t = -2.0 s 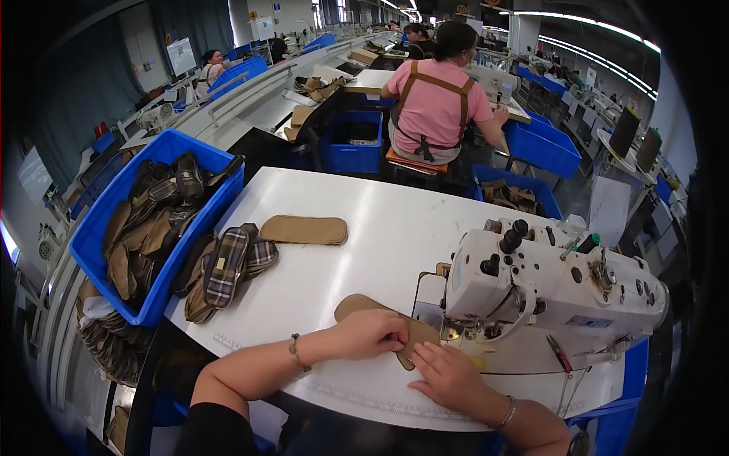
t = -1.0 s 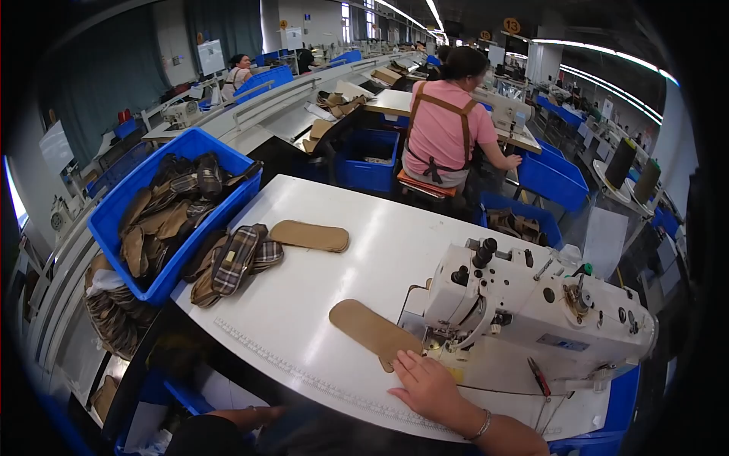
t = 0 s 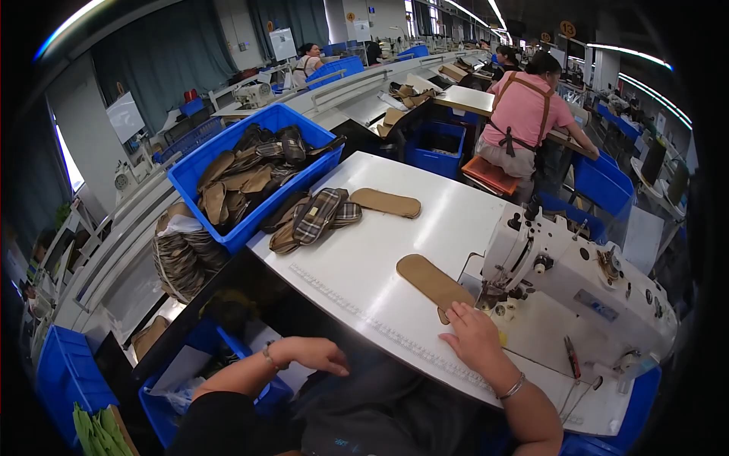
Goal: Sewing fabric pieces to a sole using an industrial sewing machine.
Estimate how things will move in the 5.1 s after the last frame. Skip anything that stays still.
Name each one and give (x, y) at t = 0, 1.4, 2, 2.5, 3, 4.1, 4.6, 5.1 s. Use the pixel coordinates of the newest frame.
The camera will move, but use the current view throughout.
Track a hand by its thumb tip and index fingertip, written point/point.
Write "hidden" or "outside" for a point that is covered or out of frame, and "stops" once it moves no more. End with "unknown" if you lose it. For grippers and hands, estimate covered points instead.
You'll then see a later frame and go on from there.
plaid fabric upper piece: (320, 214) (387, 255) (430, 310) (437, 308) (423, 370) (439, 356) (439, 353) (423, 364)
left hand: (345, 369)/(343, 365) (408, 294)/(409, 276) (422, 305)/(404, 272) (327, 304)/(324, 300) (408, 357)/(409, 362) (431, 342)/(416, 360) (421, 302)/(417, 314) (429, 355)/(432, 348)
right hand: (442, 338)/(451, 312) (444, 353)/(451, 325) (447, 352)/(440, 341) (457, 336)/(452, 334) (442, 362)/(445, 362) (443, 356)/(444, 341) (431, 376)/(431, 359) (446, 340)/(442, 346)

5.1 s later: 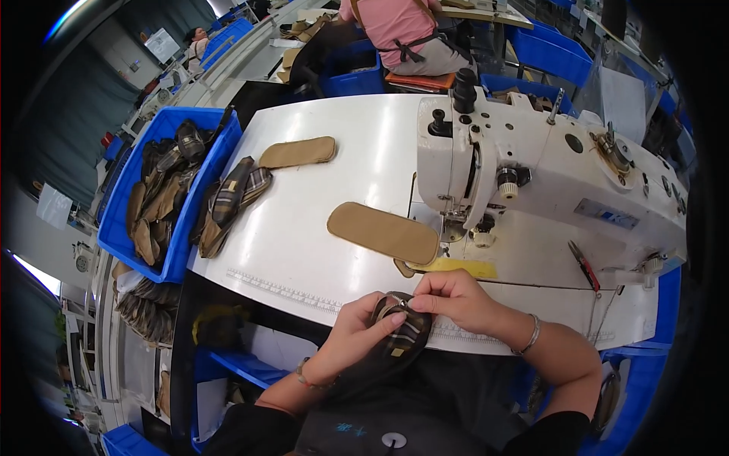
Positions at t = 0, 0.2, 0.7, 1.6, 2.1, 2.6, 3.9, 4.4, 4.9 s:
plaid fabric upper piece: (396, 336) (396, 339) (398, 334) (395, 339) (387, 347) (383, 345) (378, 223) (439, 209) (459, 210)
left hand: (401, 321)/(404, 309) (408, 325)/(411, 315) (410, 329)/(414, 319) (393, 337)/(396, 332) (384, 326)/(389, 325) (382, 320)/(381, 319) (442, 236)/(440, 228) (478, 223)/(483, 216) (492, 224)/(498, 216)
right hand: (413, 299)/(412, 305) (410, 304)/(409, 310) (412, 298)/(409, 306) (406, 339)/(406, 346) (402, 347)/(414, 351) (399, 345)/(408, 355) (441, 281)/(437, 259) (478, 267)/(470, 251) (493, 265)/(485, 251)

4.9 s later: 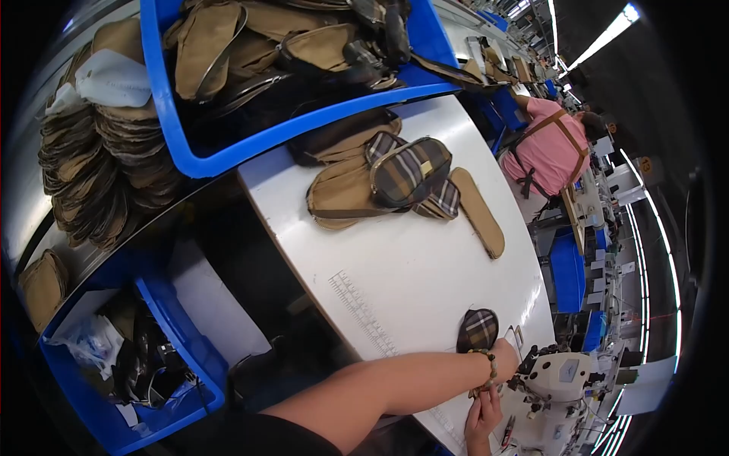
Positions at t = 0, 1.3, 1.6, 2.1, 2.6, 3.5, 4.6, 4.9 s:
plaid fabric upper piece: (478, 344) (479, 372) (458, 350) (465, 352) (461, 356) (460, 361) (453, 357) (463, 337)
left hand: (493, 375)/(496, 371) (498, 372)/(494, 364) (470, 361)/(469, 354) (481, 364)/(486, 355) (477, 372)/(478, 363) (483, 368)/(486, 361) (482, 356)/(488, 352) (481, 343)/(490, 343)
right hand: (479, 400)/(481, 389) (452, 394)/(461, 377) (451, 396)/(461, 378) (455, 397)/(463, 381) (458, 394)/(462, 388) (464, 395)/(471, 385) (457, 399)/(467, 378) (462, 389)/(472, 374)

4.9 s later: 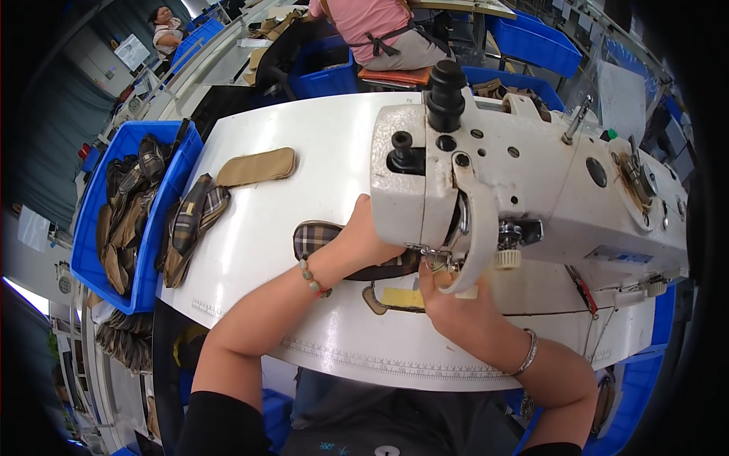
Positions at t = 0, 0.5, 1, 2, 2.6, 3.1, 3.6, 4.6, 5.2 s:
plaid fabric upper piece: (355, 251) (356, 247) (354, 245) (352, 239) (349, 249) (351, 257) (353, 293) (367, 306) (377, 312)
tan oval fabric sole: hidden hidden hidden hidden (346, 244) (348, 252) (349, 267) (350, 300) (364, 302)
left hand: (405, 230)/(419, 219) (415, 230)/(428, 209) (396, 259)/(411, 241) (405, 258)/(410, 243) (407, 257)/(409, 238) (407, 256)/(411, 235) (410, 258)/(420, 232) (409, 254)/(413, 227) (403, 248)/(406, 220)
right hand: (441, 294)/(430, 269) (441, 285)/(429, 261) (430, 278)/(432, 268) (434, 285)/(423, 260) (437, 289)/(427, 270) (428, 285)/(421, 271) (421, 297)/(416, 286) (424, 302)/(411, 279) (400, 346)/(405, 333)

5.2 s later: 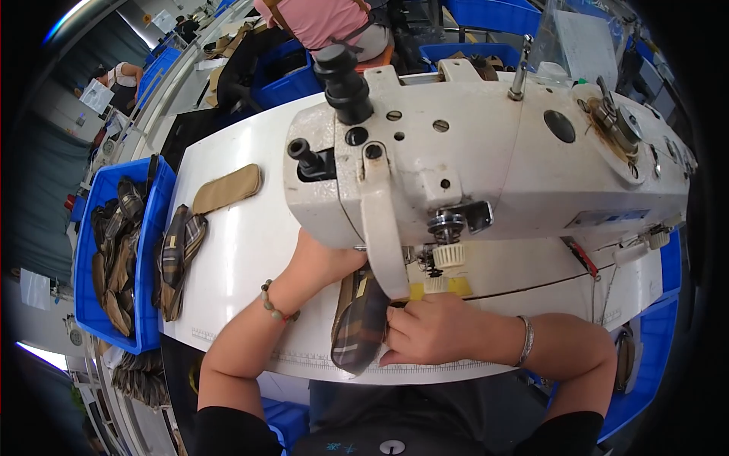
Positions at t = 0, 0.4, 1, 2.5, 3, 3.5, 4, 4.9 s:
plaid fabric upper piece: (363, 313) (370, 315) (377, 302) (374, 262) (365, 257) (364, 255) (368, 256) (366, 218)
left hand: (379, 245)/(377, 216) (355, 290)/(376, 265) (370, 297)/(390, 262) (385, 295)/(396, 271) (365, 293)/(385, 271) (375, 301)/(391, 285) (372, 302)/(394, 285) (378, 262)/(381, 257)
right hand: (394, 344)/(396, 330) (411, 335)/(416, 321) (412, 326)/(425, 316) (406, 317)/(413, 312) (410, 328)/(409, 314) (408, 328)/(410, 313) (406, 333)/(404, 314) (414, 262)/(414, 250)

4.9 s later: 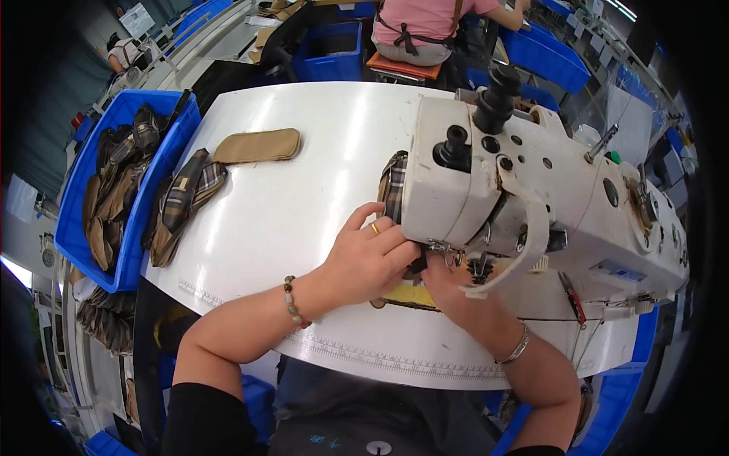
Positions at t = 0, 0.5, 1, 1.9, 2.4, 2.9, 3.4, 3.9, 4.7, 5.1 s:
plaid fabric upper piece: (399, 214) (401, 217) (410, 230) (402, 218) (403, 217) (399, 211) (397, 214) (399, 244) (391, 215) (394, 209)
tan oval fabric sole: hidden hidden (397, 218) hidden hidden (383, 211) (384, 214) (385, 212) (385, 209) hidden
left hand: (401, 259)/(407, 255) (397, 252)/(397, 249) (398, 268)/(402, 224) (408, 262)/(409, 243) (410, 261)/(407, 237) (399, 272)/(396, 252) (411, 276)/(419, 258) (402, 272)/(411, 261) (409, 268)/(414, 253) (413, 257)/(414, 243)
right hand: (429, 269)/(434, 257) (438, 271)/(431, 267) (437, 274)/(431, 269) (437, 269)/(431, 261) (430, 271)/(440, 279) (427, 273)/(437, 279) (433, 273)/(433, 271) (429, 302)/(422, 283) (425, 292)/(419, 270) (425, 286)/(422, 273)

